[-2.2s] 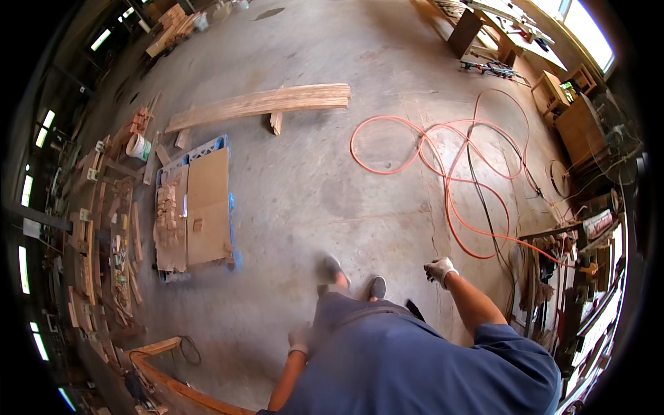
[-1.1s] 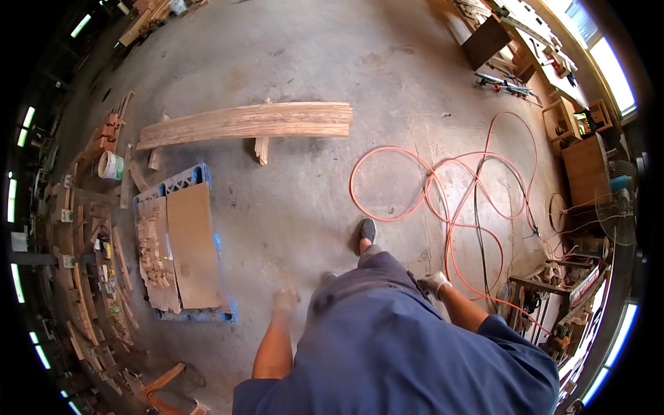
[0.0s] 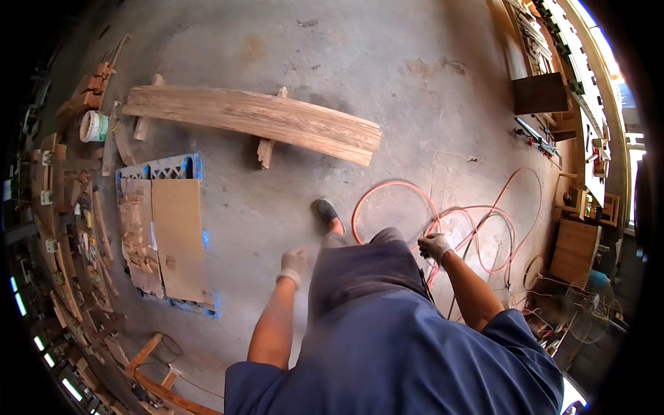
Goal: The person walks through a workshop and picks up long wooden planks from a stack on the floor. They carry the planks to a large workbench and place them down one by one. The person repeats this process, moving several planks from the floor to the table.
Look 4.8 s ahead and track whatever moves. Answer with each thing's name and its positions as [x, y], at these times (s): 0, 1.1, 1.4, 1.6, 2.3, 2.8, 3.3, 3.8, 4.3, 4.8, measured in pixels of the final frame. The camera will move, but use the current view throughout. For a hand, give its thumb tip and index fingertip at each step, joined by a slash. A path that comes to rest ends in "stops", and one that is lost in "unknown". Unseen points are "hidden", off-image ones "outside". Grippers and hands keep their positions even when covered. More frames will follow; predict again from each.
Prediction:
long wooden plank: [249, 123] [249, 123] [249, 123] [265, 133] [256, 149] [225, 149] [241, 132] [315, 149] [321, 174] [303, 197]
long wooden plank: [248, 130] [248, 130] [248, 130] [263, 138] [252, 157] [221, 159] [238, 142] [312, 161] [316, 187] [302, 210]
left hand: [304, 252]/[306, 249] [349, 249]/[332, 239] [352, 244]/[335, 235] [351, 244]/[334, 235] [337, 221]/[327, 223] [318, 196]/[325, 194] [402, 204]/[411, 201] [388, 196]/[399, 194] [357, 183]/[368, 186] [349, 195]/[346, 192]
right hand: [418, 239]/[420, 245] [373, 178]/[377, 178] [367, 170]/[370, 171] [366, 166]/[370, 167] [358, 199]/[359, 195] [350, 190]/[354, 188] [350, 187]/[342, 146] [469, 238]/[463, 204] [504, 250]/[506, 215] [509, 241]/[510, 209]

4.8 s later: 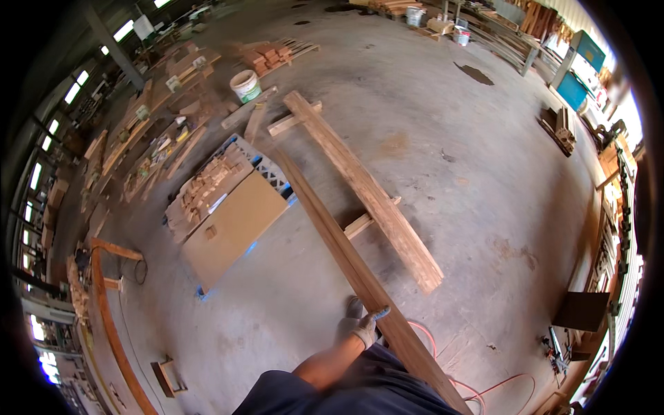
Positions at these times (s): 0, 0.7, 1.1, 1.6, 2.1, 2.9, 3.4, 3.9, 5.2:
long wooden plank: [371, 284] [319, 381] [267, 402] [268, 409] [245, 410] [205, 414] [155, 387] [145, 386] [111, 372]
long wooden plank: [363, 292] [320, 391] [273, 409] [276, 413] [251, 411] outside [157, 388] [147, 387] [111, 372]
left hand: [388, 309]/[386, 306] [334, 378]/[337, 367] [283, 397]/[289, 388] [276, 402]/[274, 393] [217, 398]/[226, 387] [198, 403]/[203, 401] [185, 412]/[184, 407] [173, 412]/[175, 406] [156, 410]/[159, 414]
right hand: [477, 414]/[495, 390] [489, 343]/[493, 321] [432, 293]/[423, 272] [326, 261]/[298, 249] [229, 253]/[205, 247] [169, 295]/[156, 293] [144, 300]/[136, 299] [127, 310]/[120, 310] [120, 346]/[119, 347]

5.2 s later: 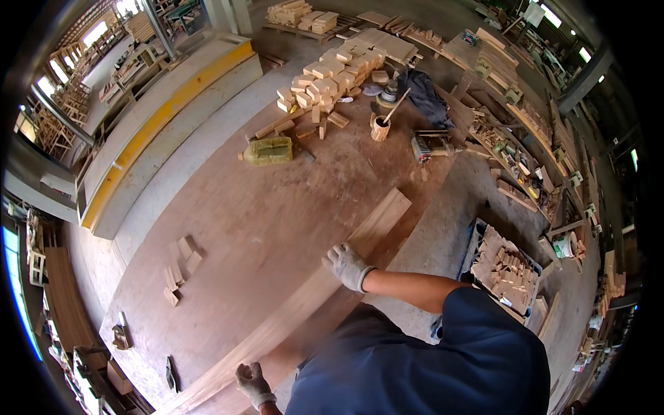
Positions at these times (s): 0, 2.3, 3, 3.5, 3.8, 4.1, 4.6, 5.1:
long wooden plank: [290, 311] [275, 302] [238, 339] [235, 351] [235, 351] [238, 349] [233, 338] [264, 314]
long wooden plank: [297, 320] [279, 314] [231, 357] [227, 370] [226, 371] [229, 369] [259, 340] [259, 340]
left hand: [256, 366]/[246, 365] [252, 348]/[231, 330] [282, 343]/[254, 332] [283, 341]/[258, 332] [279, 333]/[250, 328] [279, 330]/[251, 325] [263, 319]/[240, 317] [259, 334]/[235, 326]
right hand: [336, 267]/[326, 256] [336, 244]/[328, 229] [345, 265]/[326, 231] [352, 269]/[331, 241] [346, 265]/[332, 243] [342, 255]/[336, 242] [329, 263]/[324, 246] [319, 276]/[315, 255]

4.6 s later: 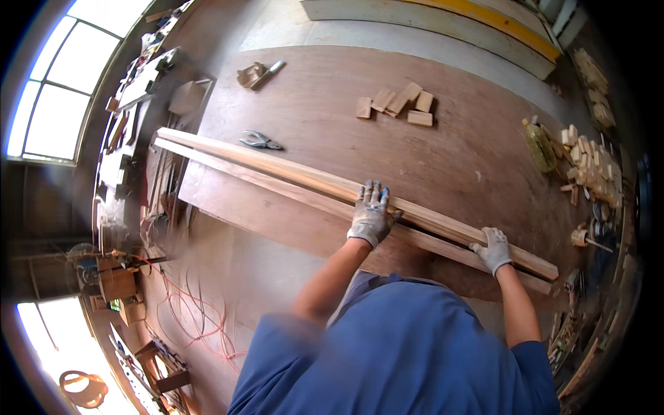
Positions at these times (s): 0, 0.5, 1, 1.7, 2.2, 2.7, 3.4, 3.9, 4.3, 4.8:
long wooden plank: [353, 189] [405, 210] [388, 193] [388, 171] [400, 199] [403, 193] [391, 172] [357, 166] [355, 165] [364, 167]
left hand: [399, 212]/[385, 187] [380, 215]/[375, 187] [376, 204]/[373, 179] [357, 173]/[357, 152] [350, 192]/[350, 172] [366, 192]/[365, 169] [391, 198]/[386, 165] [407, 211]/[399, 180] [404, 209]/[401, 180] unknown
right hand: [473, 247]/[484, 234] [461, 244]/[475, 231] [467, 233]/[481, 218] [466, 213]/[481, 200] [466, 232]/[477, 217] [464, 227]/[475, 214] [469, 216]/[489, 195] [477, 221]/[494, 196] [481, 219]/[489, 201] [477, 217]/[485, 198]

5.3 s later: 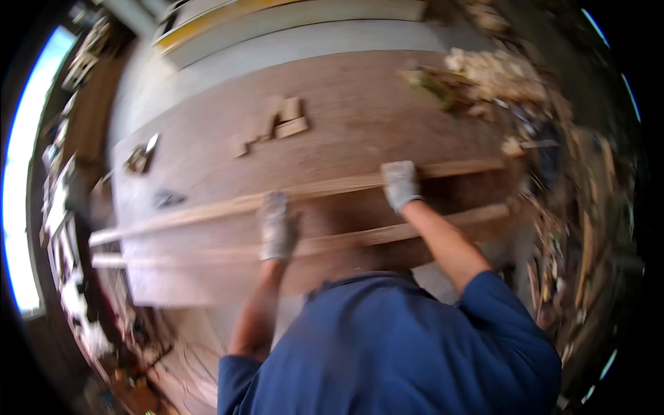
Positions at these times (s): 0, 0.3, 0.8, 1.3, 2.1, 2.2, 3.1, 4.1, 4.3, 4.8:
long wooden plank: [290, 194] [309, 193] [310, 204] [308, 209] [269, 213] [267, 213] [265, 220] [258, 204] stops
long wooden plank: [301, 247] [301, 247] [301, 247] [301, 247] [301, 247] [301, 247] [301, 247] [268, 244] [269, 248] [274, 251]
left hand: [301, 212]/[287, 195] [284, 203]/[274, 189] [282, 220]/[277, 207] [271, 223]/[267, 204] [283, 218]/[283, 202] [283, 216]/[283, 202] [277, 225]/[276, 208] [305, 245]/[307, 257] [302, 235]/[311, 244] [305, 247]/[310, 244]
right hand: [389, 179]/[388, 174] [385, 180]/[384, 167] [383, 201]/[386, 182] [389, 196]/[388, 189] [403, 205]/[401, 183] [403, 206]/[401, 183] [409, 208]/[410, 188] [419, 232]/[417, 218] [425, 237]/[418, 219] [449, 238]/[449, 213]

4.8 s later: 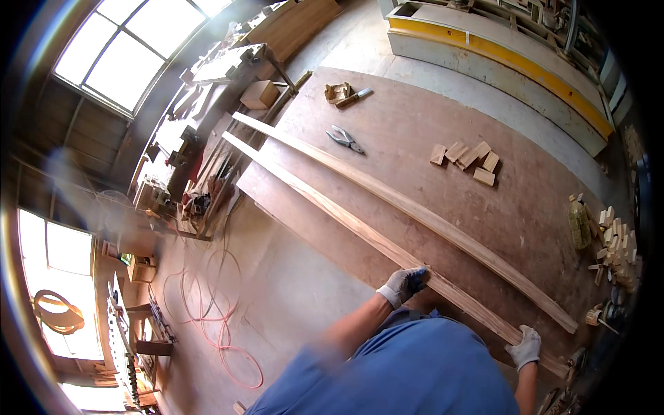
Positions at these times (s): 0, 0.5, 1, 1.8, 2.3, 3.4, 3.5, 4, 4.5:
long wooden plank: [392, 251] [390, 249] [386, 251] [394, 248] [387, 242] [419, 260] [419, 260] [419, 257] [411, 253]
left hand: [419, 268]/[424, 268] [410, 261]/[416, 261] [399, 259]/[403, 263] [403, 267]/[403, 261] [409, 259]/[410, 258] [396, 242]/[395, 247] [392, 239]/[391, 243] [398, 247]/[401, 251] [395, 241]/[395, 244]
right hand: [507, 348]/[523, 328] [502, 345]/[513, 331] [486, 338]/[498, 325] [495, 317]/[509, 297] [497, 316]/[512, 295] [464, 309]/[471, 301] [466, 314]/[473, 308] [499, 313]/[503, 295] [487, 305]/[494, 310]

